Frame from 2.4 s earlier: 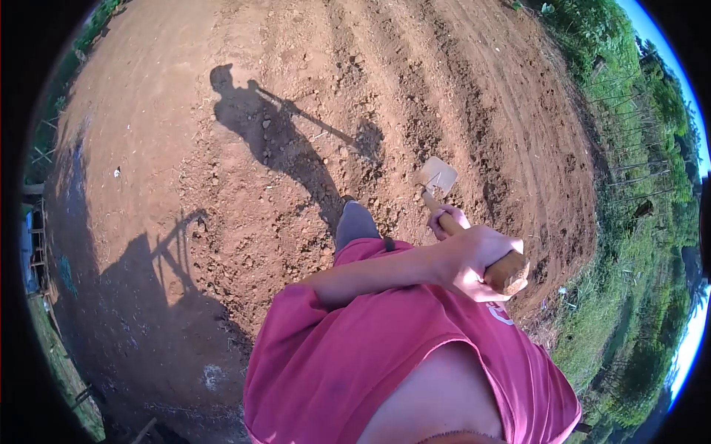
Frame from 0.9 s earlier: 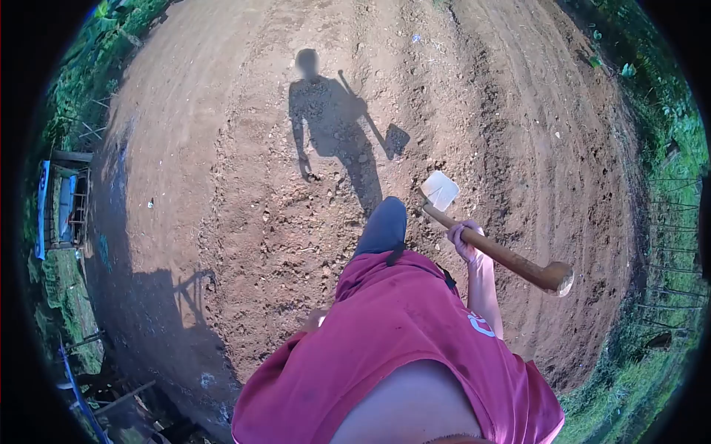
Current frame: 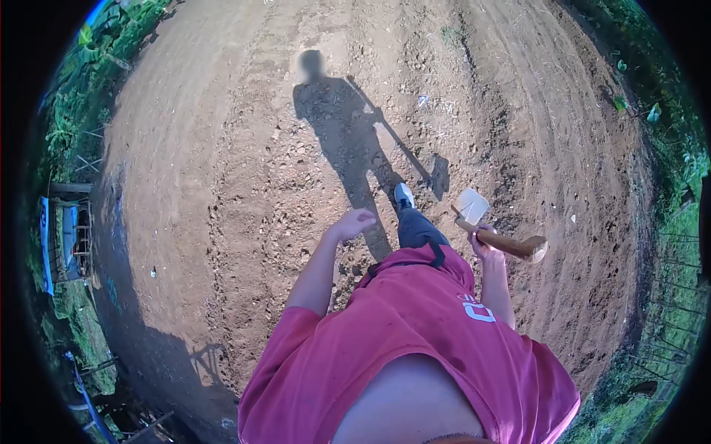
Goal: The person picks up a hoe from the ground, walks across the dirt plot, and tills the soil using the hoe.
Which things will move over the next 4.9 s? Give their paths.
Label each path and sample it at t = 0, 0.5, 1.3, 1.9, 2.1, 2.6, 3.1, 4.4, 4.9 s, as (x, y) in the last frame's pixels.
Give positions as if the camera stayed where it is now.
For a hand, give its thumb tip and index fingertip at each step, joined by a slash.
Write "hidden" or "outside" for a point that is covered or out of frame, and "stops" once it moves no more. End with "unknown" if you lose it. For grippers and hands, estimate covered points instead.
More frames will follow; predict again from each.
wooden-handled hoe: (482, 234) (469, 115) (451, 7) outside outside outside outside outside outside
left hand: (372, 216)/(371, 213) (306, 208)/(307, 213) (359, 6)/(358, 10) (337, 27)/(340, 32) (349, 14)/(352, 17) outside outside outside outside
right hand: (482, 224)/(476, 225) (480, 110)/(470, 109) (451, 1)/(452, 9) outside outside outside outside outside outside

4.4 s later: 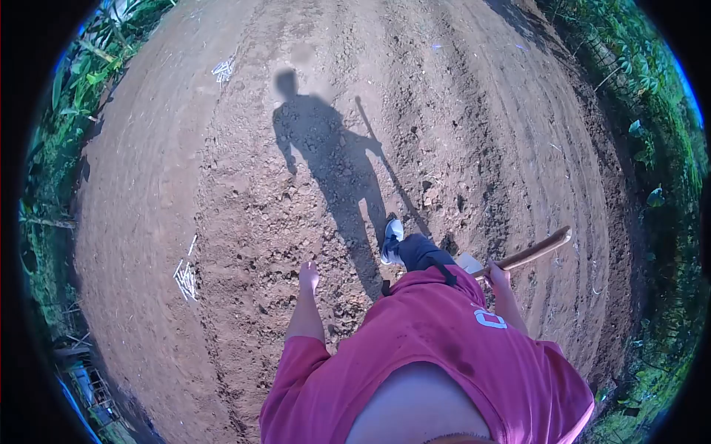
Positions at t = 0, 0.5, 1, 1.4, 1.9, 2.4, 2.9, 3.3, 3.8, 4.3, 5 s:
wooden-handled hoe: (495, 268) (481, 157) (465, 82) (451, 48) (428, 5) outside outside outside outside outside outside
left hand: (320, 270)/(315, 271) (337, 224)/(338, 231) (334, 78)/(335, 82) (341, 31)/(340, 36) (338, 27)/(338, 32) outside outside outside outside outside outside
right hand: (490, 265)/(489, 269) (474, 150)/(475, 153) (460, 74)/(461, 81) (441, 44)/(444, 51) (425, 3)/(426, 4) outside outside outside outside outside outside

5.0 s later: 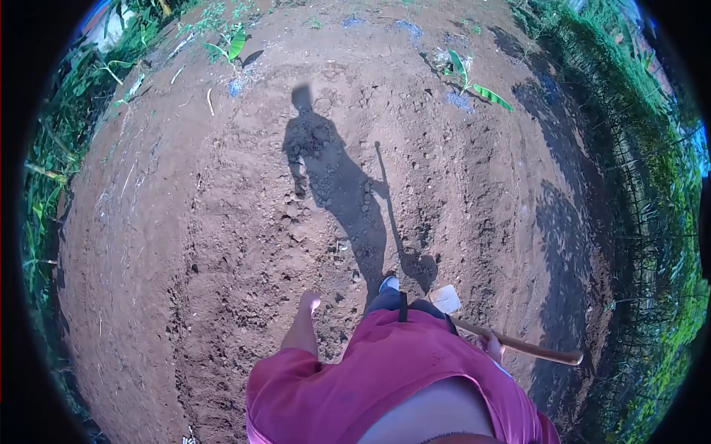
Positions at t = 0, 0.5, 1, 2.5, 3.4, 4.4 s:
wooden-handled hoe: (490, 335) (594, 260) (494, 166) (363, 49) (347, 48) (327, 24)
left hand: (322, 287)/(319, 291) (362, 168)/(363, 170) (360, 259)/(365, 267) (304, 160)/(306, 164) outside/(296, 10) (316, 9)/(309, 14)
right hand: (489, 333)/(491, 331) (540, 262)/(537, 268) (479, 167)/(483, 168) (357, 52)/(357, 52) (348, 48)/(347, 48) (328, 40)/(329, 46)

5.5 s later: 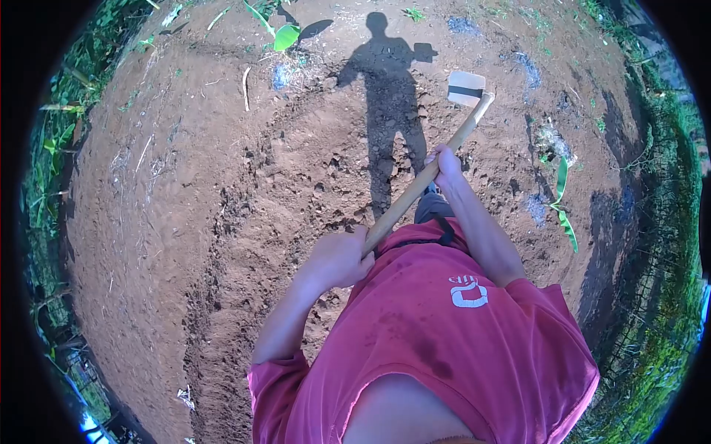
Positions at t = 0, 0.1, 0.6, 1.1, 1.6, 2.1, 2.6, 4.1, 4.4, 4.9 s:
wooden-handled hoe: (435, 165) (442, 152) (451, 98) (427, 86) (411, 103) (409, 129) (416, 102) (443, 117) (454, 123) (461, 114)
left hand: (371, 255)/(360, 241) (384, 240)/(371, 228) (442, 152)/(428, 155) (431, 125)/(422, 130) (417, 136)/(411, 138) (437, 175)/(429, 178) (424, 154)/(418, 155) (444, 177)/(434, 178) (438, 179)/(429, 178) (442, 144)/(434, 143)
right hand: (434, 146)/(437, 149) (439, 138)/(441, 141) (442, 100)/(444, 102) (421, 87)/(423, 89) (405, 100)/(407, 105) (405, 138)/(408, 141) (412, 101)/(413, 104) (437, 118)/(439, 123) (450, 124)/(450, 129) (462, 112)/(461, 117)

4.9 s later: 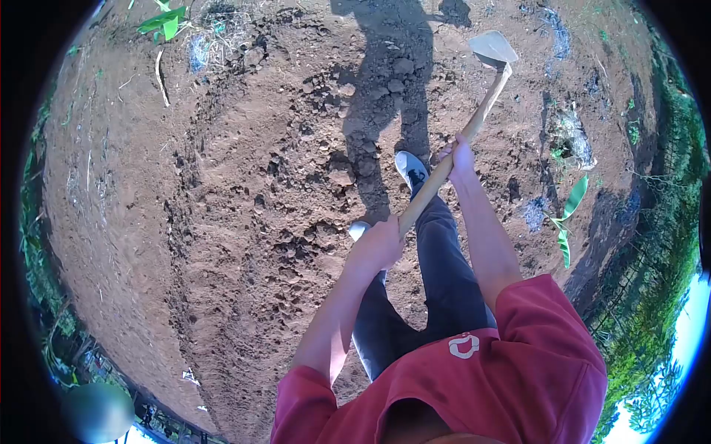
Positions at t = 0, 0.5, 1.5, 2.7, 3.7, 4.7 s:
wooden-handled hoe: (454, 154) (417, 102) (412, 89) (392, 89) (370, 88) (369, 140)
left hand: (403, 240)/(391, 229) (371, 148)/(365, 145) (388, 157)/(378, 153) (384, 168)/(375, 165) (376, 165)/(367, 165) (404, 257)/(395, 256)
right hand: (458, 133)/(454, 142) (422, 94)/(416, 100) (410, 76)/(408, 86) (390, 78)/(392, 88) (367, 73)/(370, 85) (367, 134)/(374, 148)

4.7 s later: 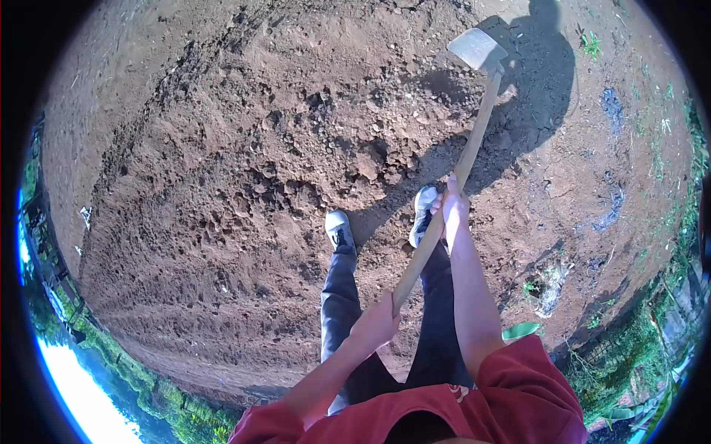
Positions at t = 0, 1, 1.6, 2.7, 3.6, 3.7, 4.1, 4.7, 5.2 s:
wooden-handled hoe: (457, 184) (397, 223) (506, 222) (488, 217) (501, 225) (499, 230) (473, 227) (553, 240) (474, 214)
left hand: (399, 311)/(388, 301) (377, 348)/(365, 340) (440, 335)/(431, 323) (397, 293)/(393, 282) (450, 266)/(447, 259) (447, 269)/(443, 262) (386, 312)/(379, 293) (500, 255)/(499, 243) (392, 287)/(391, 271)
right hand: (455, 174)/(446, 188) (391, 205)/(391, 220) (507, 193)/(496, 204) (482, 199)/(465, 205) (497, 209)/(487, 209) (496, 212)/(484, 212) (471, 208)/(457, 210) (550, 226)/(541, 226) (465, 193)/(452, 197)

